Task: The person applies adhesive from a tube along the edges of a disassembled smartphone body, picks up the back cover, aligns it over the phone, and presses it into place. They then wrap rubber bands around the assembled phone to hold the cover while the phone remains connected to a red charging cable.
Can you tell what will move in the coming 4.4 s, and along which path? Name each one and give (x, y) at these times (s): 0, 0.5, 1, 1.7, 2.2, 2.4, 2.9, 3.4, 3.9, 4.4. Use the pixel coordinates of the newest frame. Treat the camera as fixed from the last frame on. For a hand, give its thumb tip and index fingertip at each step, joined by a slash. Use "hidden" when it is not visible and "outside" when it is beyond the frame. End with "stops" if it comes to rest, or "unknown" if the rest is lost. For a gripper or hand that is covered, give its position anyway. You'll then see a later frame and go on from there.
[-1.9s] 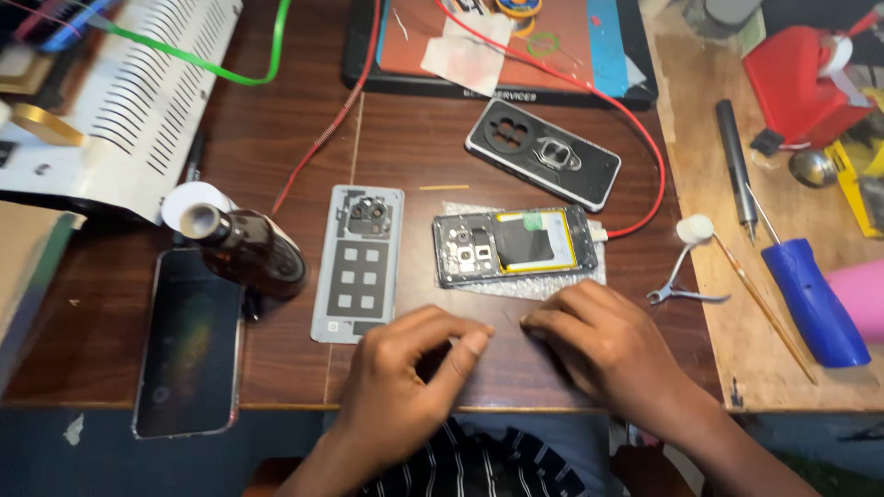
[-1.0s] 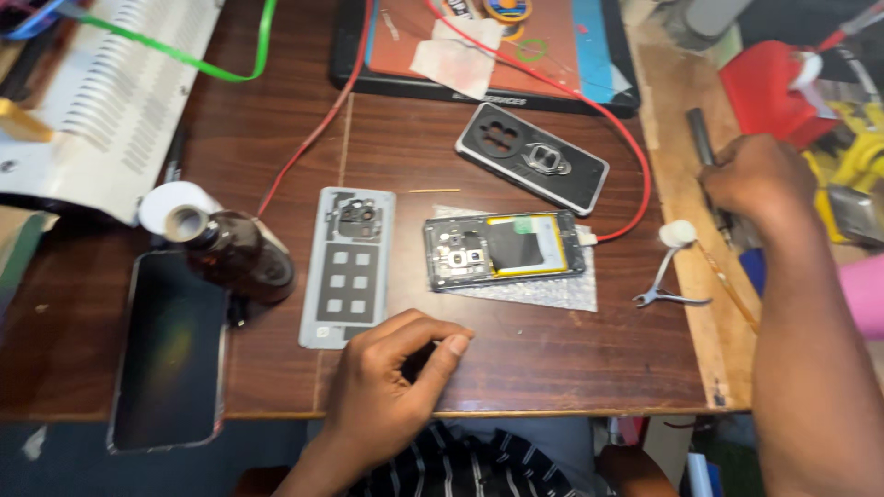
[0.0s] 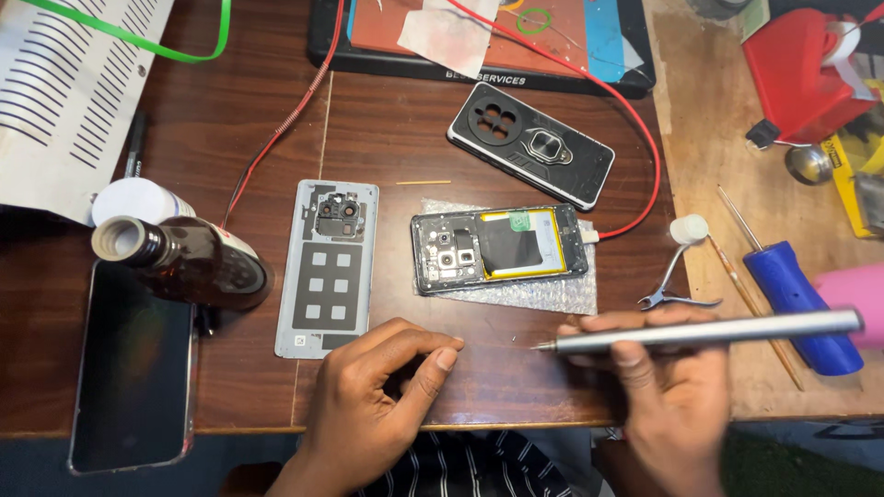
silver electric screwdriver: (704, 333) (678, 356) (658, 314) (630, 299) (600, 307) (605, 309) (644, 299) (648, 296) (648, 297) (666, 284)
left hand: (448, 354)/(453, 349) (450, 354)/(455, 346) (500, 366)/(495, 329) (502, 353)/(494, 342) (496, 347)/(489, 345) (497, 351)/(489, 346) (501, 350)/(492, 342) (505, 352)/(496, 339) (515, 361)/(502, 316) (515, 361)/(498, 300)
right hand: (623, 341)/(651, 319) (580, 348)/(623, 329) (623, 321)/(633, 296) (607, 309)/(607, 287) (617, 301)/(601, 300) (615, 304)/(626, 289) (591, 314)/(616, 287) (592, 316)/(615, 290) (602, 315)/(622, 287) (627, 304)/(638, 282)

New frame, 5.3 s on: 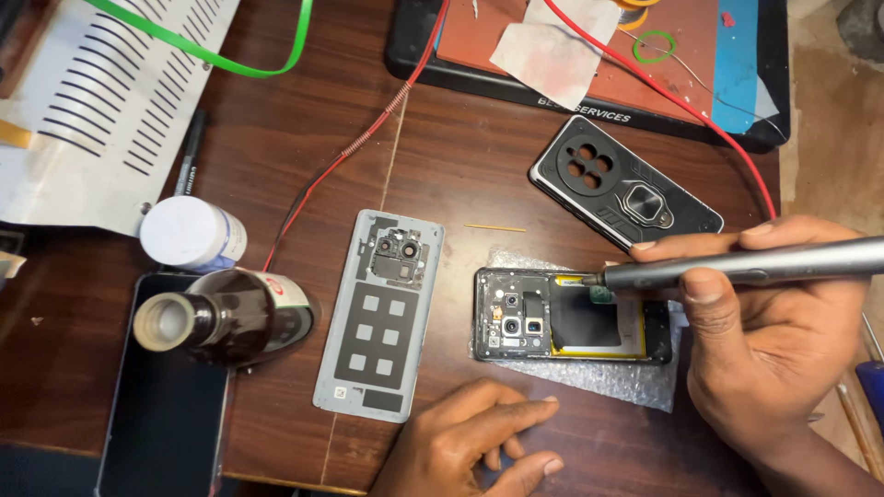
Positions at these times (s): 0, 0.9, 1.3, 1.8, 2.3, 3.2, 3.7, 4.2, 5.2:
silver electric screwdriver: (753, 268) (697, 347) (680, 356) (660, 373) (670, 346) (660, 353) (659, 348) (652, 355) (748, 303)
beige phone back cover: (378, 315) (378, 315) (378, 315) (378, 315) (378, 315) (378, 315) (378, 315) (378, 315) (384, 339)
left hand: (554, 463)/(550, 407) (559, 492)/(506, 495) (563, 494)/(514, 496) outside outside outside/(522, 490) outside/(519, 489) (558, 496)/(514, 487) (365, 407)/(330, 365)
right hand: (702, 271)/(747, 250) (623, 350)/(682, 318) (603, 353)/(658, 322) (576, 376)/(626, 332) (596, 351)/(643, 317) (560, 358)/(596, 320) (553, 350)/(580, 318) (544, 353)/(568, 329) (772, 258)/(731, 268)

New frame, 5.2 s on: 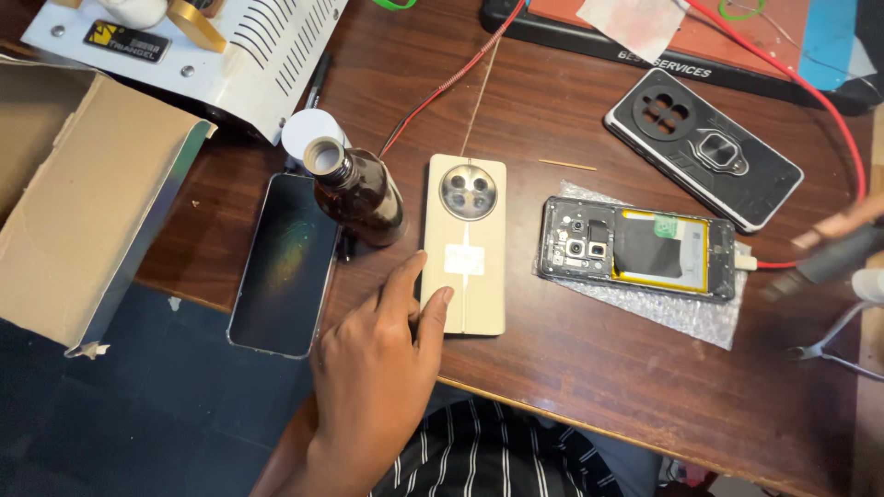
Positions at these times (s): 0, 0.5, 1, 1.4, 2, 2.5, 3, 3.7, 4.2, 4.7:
silver electric screwdriver: (836, 258) (868, 266) outside outside stops
opened smartphone body: (637, 248) (637, 248) (637, 248) (637, 248) (625, 252) (755, 126) (764, 137) (780, 148) stops
red charging cable: (825, 102) (825, 102) (825, 102) (825, 102) (825, 102) outside outside outside stops
left hand: (445, 296)/(418, 260) (522, 389)/(510, 370) (548, 466)/(540, 444) (556, 386)/(536, 369) (556, 414)/(513, 401) (623, 399)/(600, 389) (619, 398)/(590, 381) (624, 396)/(593, 379) stops

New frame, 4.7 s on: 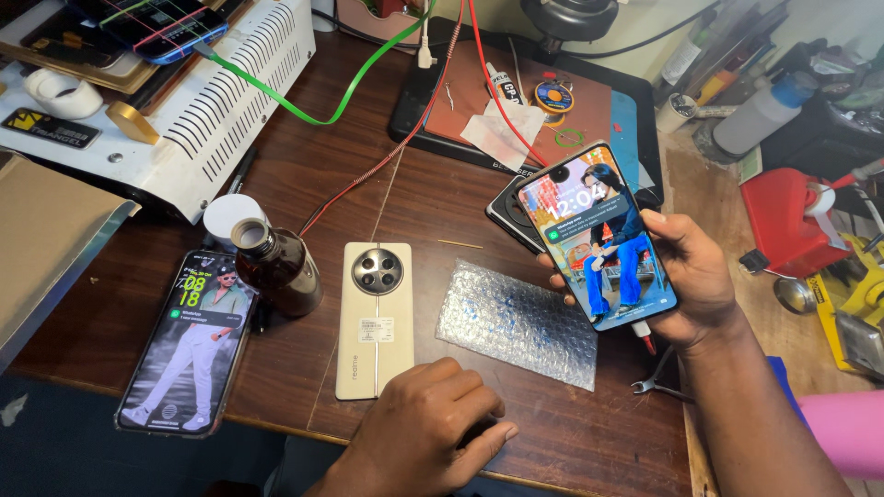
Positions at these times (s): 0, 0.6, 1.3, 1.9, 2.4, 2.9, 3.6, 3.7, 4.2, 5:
opened smartphone body: (597, 236) (594, 240) (503, 319) (523, 324) (503, 353) (527, 368) (500, 355) (508, 355) (517, 347) (510, 351)
white adhesive tube: (506, 91) (506, 91) (506, 91) (506, 91) (506, 91) (506, 91) (504, 106) (529, 107) (612, 221) (588, 437)
small white tube cap: (492, 70) (492, 70) (492, 70) (492, 70) (492, 70) (492, 70) (490, 91) (519, 96) (521, 209) (526, 448)
red charging cable: (503, 117) (502, 116) (591, 191) (596, 212) (585, 203) (591, 218) stops
left hand: (509, 432)/(486, 424) (508, 433)/(486, 425) (506, 425)/(485, 410) (519, 381)/(532, 290) (510, 408)/(506, 321) (532, 423)/(545, 328) (488, 411)/(493, 326) (490, 408)/(495, 324) (508, 371)/(502, 294) (509, 457)/(525, 444)
right hand: (651, 211)/(567, 216) (647, 214)/(568, 214) (506, 356)/(499, 283) (591, 363)/(592, 336) (567, 366)/(571, 349) (560, 144)/(566, 122) (492, 117)/(498, 85) (516, 120)/(521, 85) (623, 239)/(650, 159) (612, 447)/(563, 444)

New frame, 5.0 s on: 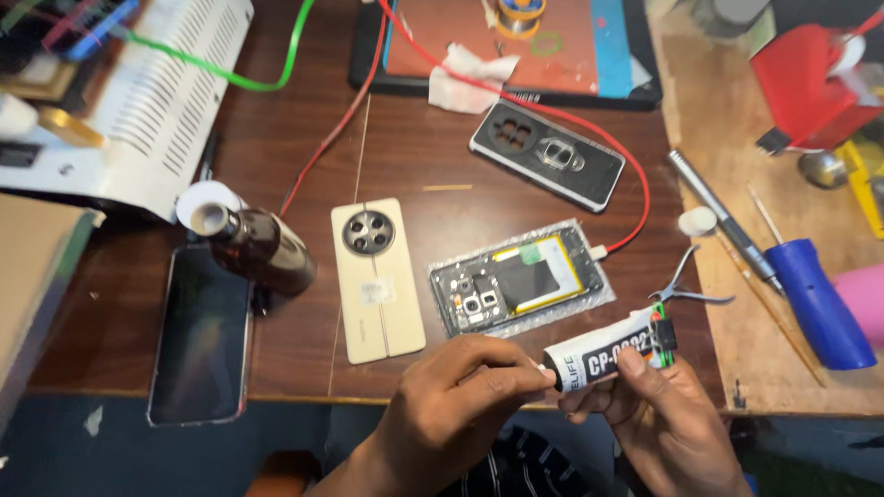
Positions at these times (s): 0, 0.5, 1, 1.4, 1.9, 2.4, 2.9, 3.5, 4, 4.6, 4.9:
white adhesive tube: (608, 352) (618, 417) (625, 430) (722, 271) (665, 230) (662, 231) (668, 230) (669, 224) (667, 222) (656, 227) (651, 228)
small white tube cap: (543, 373) (525, 399) (521, 431) (437, 239) (423, 232) stops
left hand: (526, 384)/(538, 369) (529, 406)/(508, 395) (513, 422)/(486, 418) (437, 251)/(423, 245) (469, 354)/(427, 270) (464, 357)/(419, 273) (467, 361)/(423, 277) (468, 360)/(425, 274) (468, 357)/(427, 277) stops
right hand: (633, 357)/(584, 363) (634, 431)/(593, 381) (669, 432)/(615, 399) (754, 276)/(725, 255) (669, 217)/(659, 206) (662, 219)/(655, 209) (669, 216)/(661, 207) (669, 206)/(660, 200) (663, 205)/(658, 193) (653, 210)/(647, 198) (650, 214)/(642, 203)

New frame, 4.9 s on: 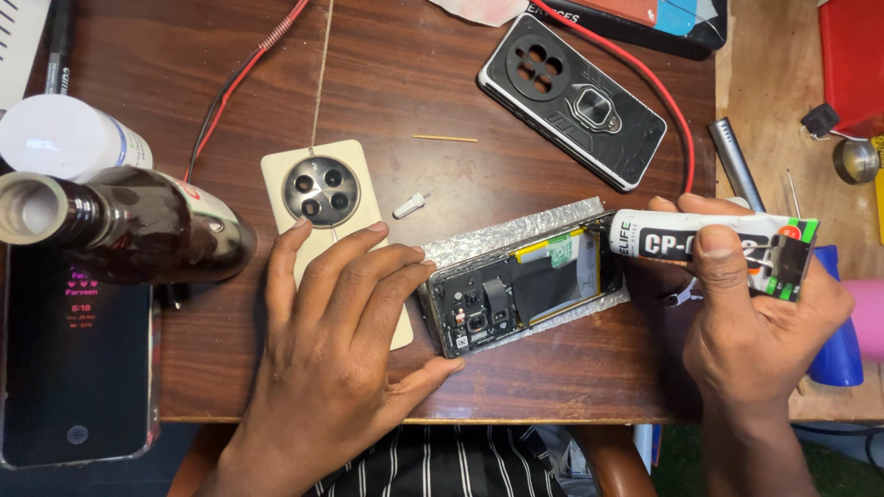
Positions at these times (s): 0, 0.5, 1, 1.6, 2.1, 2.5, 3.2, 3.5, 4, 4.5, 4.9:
white adhesive tube: (709, 246) (691, 247) (669, 253) (646, 259) (629, 262) (610, 265) (584, 273) (574, 276) (568, 289) (551, 305) (547, 319)
left hand: (453, 371)/(420, 267) (455, 371)/(422, 267) (460, 373)/(425, 267) (462, 376)/(427, 269) (462, 379)/(430, 274) (461, 378)/(428, 269) (462, 376)/(430, 267) (462, 376)/(430, 266) (460, 377)/(424, 258) (458, 366)/(412, 251) (453, 365)/(403, 252)
right hand: (712, 228)/(695, 205) (695, 229)/(680, 206) (668, 231)/(653, 206) (642, 241)/(630, 210) (625, 246)/(611, 219) (603, 248)/(590, 220) (577, 258)/(563, 230) (564, 258)/(548, 240) (559, 276)/(544, 257) (543, 293)/(532, 269) (539, 308)/(530, 285)

